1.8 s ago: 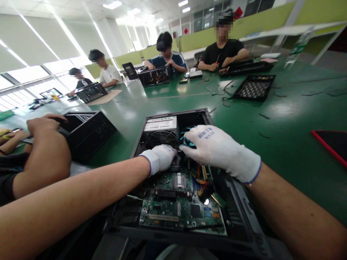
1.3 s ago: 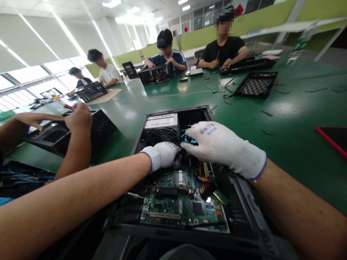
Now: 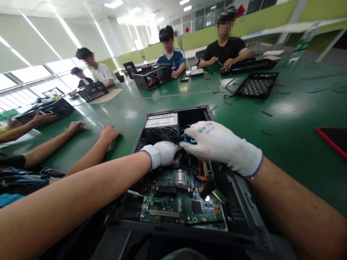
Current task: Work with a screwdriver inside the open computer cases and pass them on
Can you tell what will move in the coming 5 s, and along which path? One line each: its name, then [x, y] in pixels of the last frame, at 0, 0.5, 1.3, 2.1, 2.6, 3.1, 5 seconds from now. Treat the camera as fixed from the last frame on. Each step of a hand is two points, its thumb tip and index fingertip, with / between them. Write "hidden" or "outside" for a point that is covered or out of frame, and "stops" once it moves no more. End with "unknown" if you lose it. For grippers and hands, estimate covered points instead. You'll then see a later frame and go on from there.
black computer case with green motherboard: [183, 177] [183, 177] [183, 177] [183, 177] [170, 165] hidden [67, 135]
black computer case with red card: [152, 77] [152, 77] [152, 77] [152, 77] [152, 77] [152, 77] [149, 103]
short dark-handled screwdriver: hidden hidden hidden hidden hidden [140, 199] [143, 171]
cooler fan with turquoise blades: [188, 137] [186, 135] [188, 135] [198, 132] [64, 129] stops
right hand: [182, 143]/[188, 138] [182, 144]/[189, 139] [182, 144]/[190, 140] [195, 137]/[201, 121] [207, 147]/[206, 130] unknown

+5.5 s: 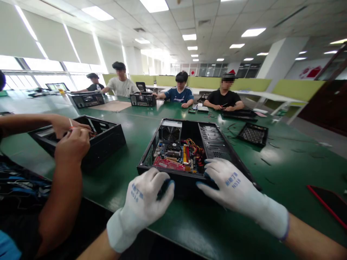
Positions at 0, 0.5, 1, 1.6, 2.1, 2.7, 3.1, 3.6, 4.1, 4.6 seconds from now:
black computer case with red card: [191, 159] [205, 180] [215, 205] [214, 211] stops
short dark-handled screwdriver: [164, 188] hidden hidden hidden hidden hidden [194, 244] hidden hidden hidden
small black cooler fan with square heatsink: [174, 147] [174, 147] [174, 147] [186, 177] [201, 167] [203, 157] [206, 158] [208, 158] [210, 158] [211, 159]
left hand: [170, 182]/[168, 180] [184, 205]/[175, 214] outside outside outside outside [197, 241]/[196, 234] [191, 189]/[192, 183] [187, 187]/[190, 177] [191, 185]/[189, 179]
right hand: [199, 187]/[203, 174] [232, 245]/[230, 223] [274, 259]/outside [188, 191]/[189, 171] [201, 174]/[204, 161] [198, 159]/[203, 153] [204, 159]/[209, 154] [205, 158]/[207, 151] [206, 159]/[207, 154] [206, 159]/[210, 156]

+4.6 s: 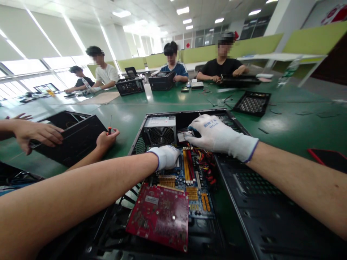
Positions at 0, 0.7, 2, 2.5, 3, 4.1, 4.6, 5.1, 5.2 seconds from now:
black computer case with red card: [194, 186] [194, 186] hidden [147, 169] [98, 147] [64, 135] stops
black computer case with dark motherboard: [162, 82] [162, 82] [162, 82] [162, 82] [162, 82] [157, 98] [160, 109] [164, 131] [166, 138]
short dark-handled screwdriver: hidden hidden hidden hidden [173, 185] hidden [170, 158] [148, 158] [145, 151]
small black cooler fan with square heatsink: [186, 135] [185, 135] [63, 126] [63, 126] [63, 126] [63, 126] [63, 126] hidden hidden
left hand: [178, 165]/[176, 159] [176, 168]/[177, 160] [164, 180]/[166, 171] [85, 142]/[104, 143] [177, 186]/[175, 185] unknown

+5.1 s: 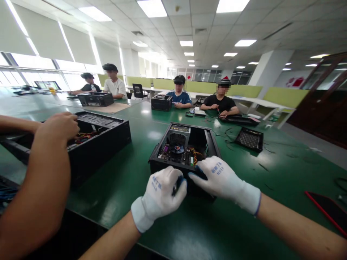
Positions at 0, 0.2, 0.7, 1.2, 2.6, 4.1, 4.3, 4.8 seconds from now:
black computer case with dark motherboard: [185, 157] [192, 167] [210, 192] [216, 223] [225, 226] [221, 252] [222, 251] [225, 248]
short dark-handled screwdriver: [177, 186] [179, 179] [189, 203] [203, 252] [202, 259] [197, 242] [197, 244] [197, 246]
round cooler fan with dark blue blades: [177, 149] [177, 149] [177, 149] [177, 149] [215, 179] hidden hidden hidden
left hand: [184, 182]/[183, 181] [185, 176]/[182, 175] [195, 201]/[188, 198] [208, 252]/[200, 248] [211, 251]/[201, 244] [214, 258]/[193, 238] [215, 258]/[193, 243] [215, 258]/[195, 243]
right hand: [190, 174]/[200, 172] [200, 194]/[209, 189] [226, 248]/[231, 237] outside [217, 181]/[215, 180] [236, 215]/[240, 198] [236, 215]/[240, 200] [238, 217]/[242, 203]

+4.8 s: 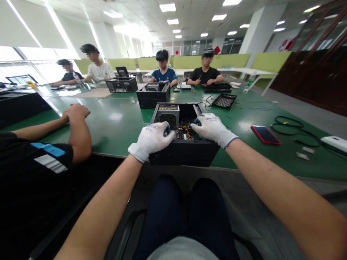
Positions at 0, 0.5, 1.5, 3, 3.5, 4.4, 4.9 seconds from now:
right hand: [191, 125]/[197, 123] [191, 125]/[197, 122] [192, 125]/[192, 127] [196, 128]/[198, 134] [196, 125]/[197, 133] stops

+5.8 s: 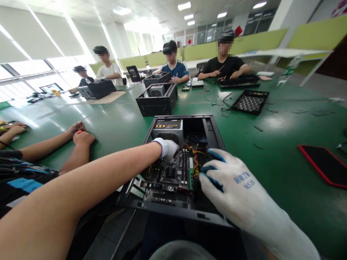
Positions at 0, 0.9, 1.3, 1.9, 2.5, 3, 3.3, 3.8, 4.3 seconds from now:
black computer case with dark motherboard: [178, 170] [178, 170] [178, 170] [178, 170] [172, 168] [114, 144] [95, 137] [49, 128] [49, 128]
short dark-handled screwdriver: hidden hidden hidden hidden hidden [151, 194] [152, 179] [142, 174] [139, 174]
left hand: [169, 164]/[176, 154] [168, 166]/[175, 156] [169, 159]/[173, 155] [168, 166]/[175, 159] [165, 155]/[170, 151] [155, 195]/[159, 190] [154, 177]/[155, 173] [122, 161]/[125, 157] [110, 151]/[112, 145]
right hand: [203, 173]/[204, 185] [200, 176]/[203, 188] [201, 175]/[203, 187] [198, 176]/[200, 183] [209, 162]/[214, 143] [135, 137]/[147, 124] [132, 122]/[141, 119] [157, 108]/[160, 98] [155, 107]/[160, 102]

